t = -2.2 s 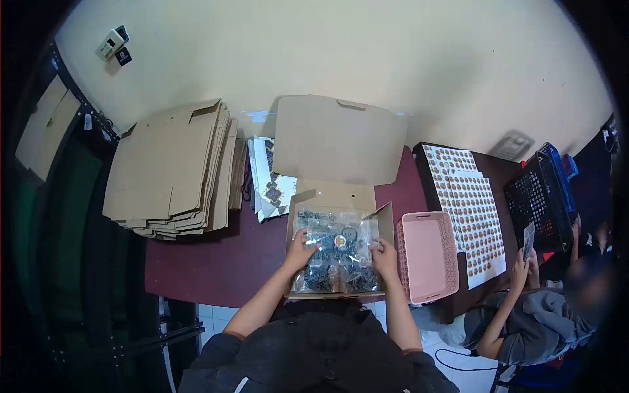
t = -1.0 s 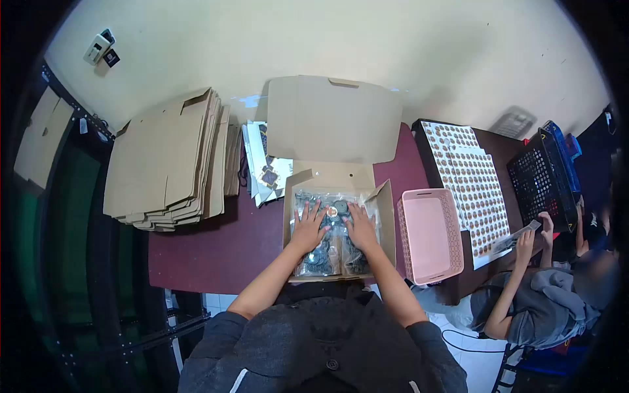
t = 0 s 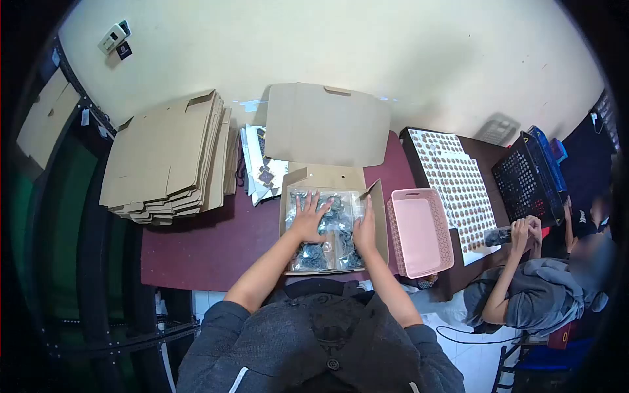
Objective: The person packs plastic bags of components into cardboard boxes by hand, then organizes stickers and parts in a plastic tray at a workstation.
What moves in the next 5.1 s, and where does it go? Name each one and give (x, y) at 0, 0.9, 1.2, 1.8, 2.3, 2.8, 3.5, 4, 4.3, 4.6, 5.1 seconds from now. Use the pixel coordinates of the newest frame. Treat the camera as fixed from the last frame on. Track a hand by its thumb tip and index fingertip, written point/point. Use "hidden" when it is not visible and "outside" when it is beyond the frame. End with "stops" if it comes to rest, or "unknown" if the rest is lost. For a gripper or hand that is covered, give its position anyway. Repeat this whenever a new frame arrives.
clear zip bag of dark components with round sticker: (329, 208) (329, 157) (319, 150) (333, 179) (326, 196) (326, 199) (330, 197) (328, 200) stops
clear zip bag of dark components with round sticker: (348, 253) (348, 253) (348, 253) (348, 253) (348, 253) (348, 253) (352, 231) (350, 233) (352, 232) (358, 234) (359, 237)
left hand: (326, 237)/(331, 200) (328, 183)/(318, 151) (321, 171)/(309, 146) (332, 203)/(324, 172) (324, 219)/(320, 188) (324, 221)/(318, 190) (328, 219)/(320, 190) (324, 221)/(325, 197) (323, 223)/(325, 199) stops
right hand: (359, 219)/(370, 197) (326, 215)/(328, 199) (325, 217)/(327, 202) (301, 256)/(299, 230) (303, 259)/(311, 228) (333, 256)/(341, 229) (364, 238)/(363, 223) (354, 248)/(354, 226) (346, 248)/(343, 238) (338, 247)/(337, 240) (349, 231)/(356, 215)

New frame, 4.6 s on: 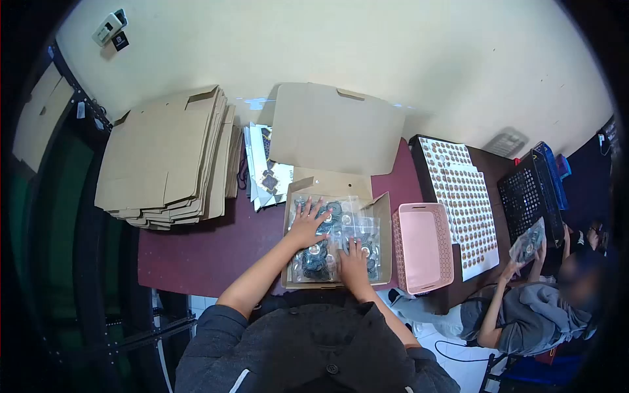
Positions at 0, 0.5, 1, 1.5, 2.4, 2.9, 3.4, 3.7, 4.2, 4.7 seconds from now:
clear zip bag of dark spiral components with round sticker: (528, 244) (528, 244) (528, 244) (528, 244) (528, 244) (528, 244) (464, 255) (467, 255) (500, 232) (436, 243)
left hand: (327, 237)/(331, 211) (328, 239)/(334, 207) (337, 238)/(337, 207) (318, 216)/(315, 200) unknown
right hand: (341, 261)/(341, 253) (353, 245)/(362, 229) (358, 230)/(360, 215) (345, 219)/(348, 207) (356, 238)/(363, 227) (397, 265)/(394, 259) (434, 269)/(437, 264) (432, 262)/(441, 259) (443, 239)/(445, 232) (382, 245)/(386, 234)

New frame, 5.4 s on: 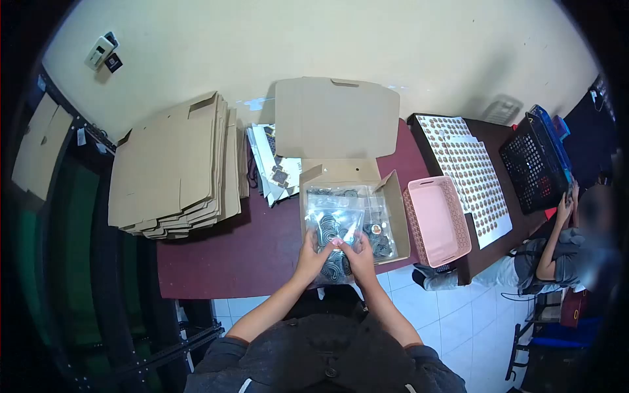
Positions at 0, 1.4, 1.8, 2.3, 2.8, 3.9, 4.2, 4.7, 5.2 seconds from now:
clear zip bag of dark spiral components with round sticker: (334, 240) (352, 215) (355, 210) (352, 212) (361, 216) (369, 198) (359, 196) (355, 217) (353, 203)
left hand: (332, 239)/(319, 227) (359, 226)/(334, 203) (356, 218)/(332, 199) (343, 208)/(334, 202) (352, 214)/(346, 207) (377, 220)/(361, 189) (373, 218)/(357, 191) (344, 207)/(345, 204) (328, 202)/(316, 177)
right hand: (344, 240)/(349, 231) (357, 210)/(363, 188) (360, 202)/(368, 185) (357, 209)/(371, 186) (371, 197)/(365, 194) (387, 205)/(361, 189) (365, 202)/(359, 194) (367, 202)/(365, 198) (380, 198)/(370, 198)

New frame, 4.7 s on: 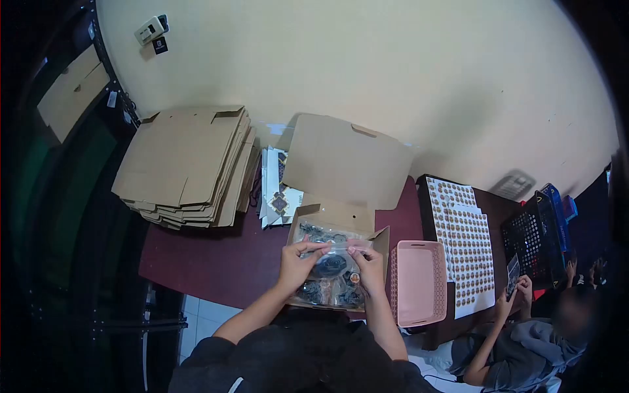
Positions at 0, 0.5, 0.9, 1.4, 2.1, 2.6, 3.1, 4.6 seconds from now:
clear zip bag of dark spiral components with round sticker: (332, 261) (333, 249) (339, 257) (329, 270) (323, 268) (325, 267) (334, 273) (314, 286)
left hand: (324, 249)/(327, 247) (310, 241)/(307, 215) (350, 280)/(330, 245) (321, 266)/(328, 269) (320, 265)/(322, 264) (318, 262)/(317, 258) (336, 258)/(335, 259) (306, 259)/(320, 273)
right hand: (348, 251)/(348, 246) (360, 250)/(352, 248) (348, 249)/(346, 244) (337, 275)/(336, 277) (332, 277)/(335, 268) (337, 263)/(340, 259) (350, 258)/(345, 258) (351, 282)/(345, 282)

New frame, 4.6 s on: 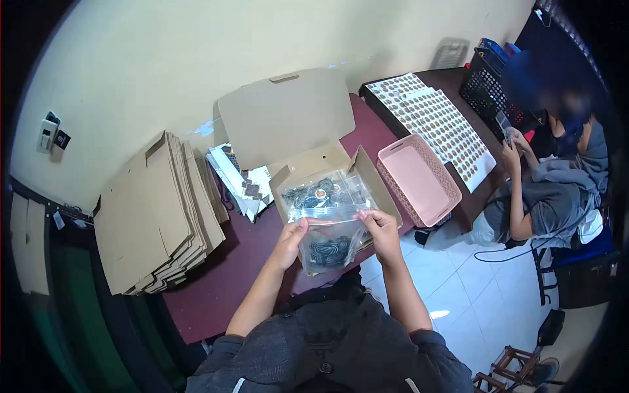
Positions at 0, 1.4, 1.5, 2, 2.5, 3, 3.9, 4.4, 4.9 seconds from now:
clear zip bag of dark spiral components with round sticker: (330, 241) (330, 221) (330, 220) (335, 214) (336, 212) (322, 227) (318, 233) stops
left hand: (306, 220)/(327, 225) (324, 226)/(322, 221) (319, 227)/(328, 226) (322, 230)/(318, 222) (309, 227)/(308, 214) (319, 234)/(297, 207) (337, 245)/(329, 218) (336, 247)/(329, 220) unknown
right hand: (361, 214)/(355, 218) (340, 232)/(341, 215) (353, 218)/(361, 207) (348, 226)/(351, 213) (350, 224)/(352, 210) (332, 239)/(342, 221) (349, 213)/(353, 187) (347, 219)/(354, 197) (348, 221)/(357, 199)

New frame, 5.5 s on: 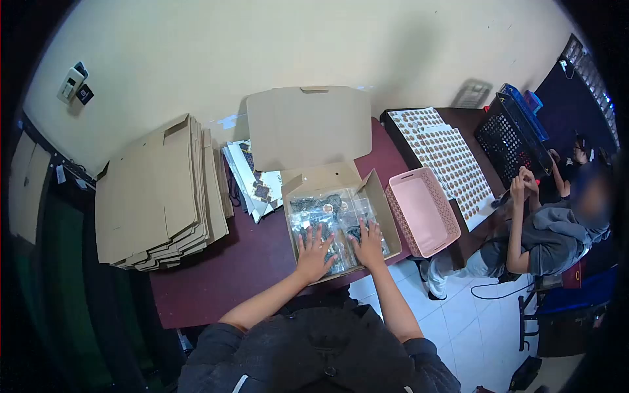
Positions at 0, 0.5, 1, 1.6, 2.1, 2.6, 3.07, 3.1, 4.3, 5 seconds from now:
clear zip bag of dark spiral components with round sticker: (320, 245) (320, 245) (320, 245) (320, 245) (319, 246) (340, 218) (340, 225) (340, 224) (355, 234) (335, 252)
left hand: (336, 257)/(332, 235) (335, 258)/(331, 233) (324, 256)/(322, 235) (309, 271)/(308, 254) (304, 276)/(309, 264) (313, 213)/(303, 200) (339, 223)/(329, 212) (340, 223)/(329, 212) (341, 214)/(349, 210) (330, 251)/(328, 241)
right hand: (352, 239)/(364, 220) (339, 248)/(336, 238) (348, 248)/(345, 248) (346, 260)/(343, 256) (336, 252)/(343, 247) (363, 229)/(356, 227) (348, 222)/(346, 207) (348, 222)/(345, 207) (379, 216)/(368, 218) (332, 244)/(359, 228)

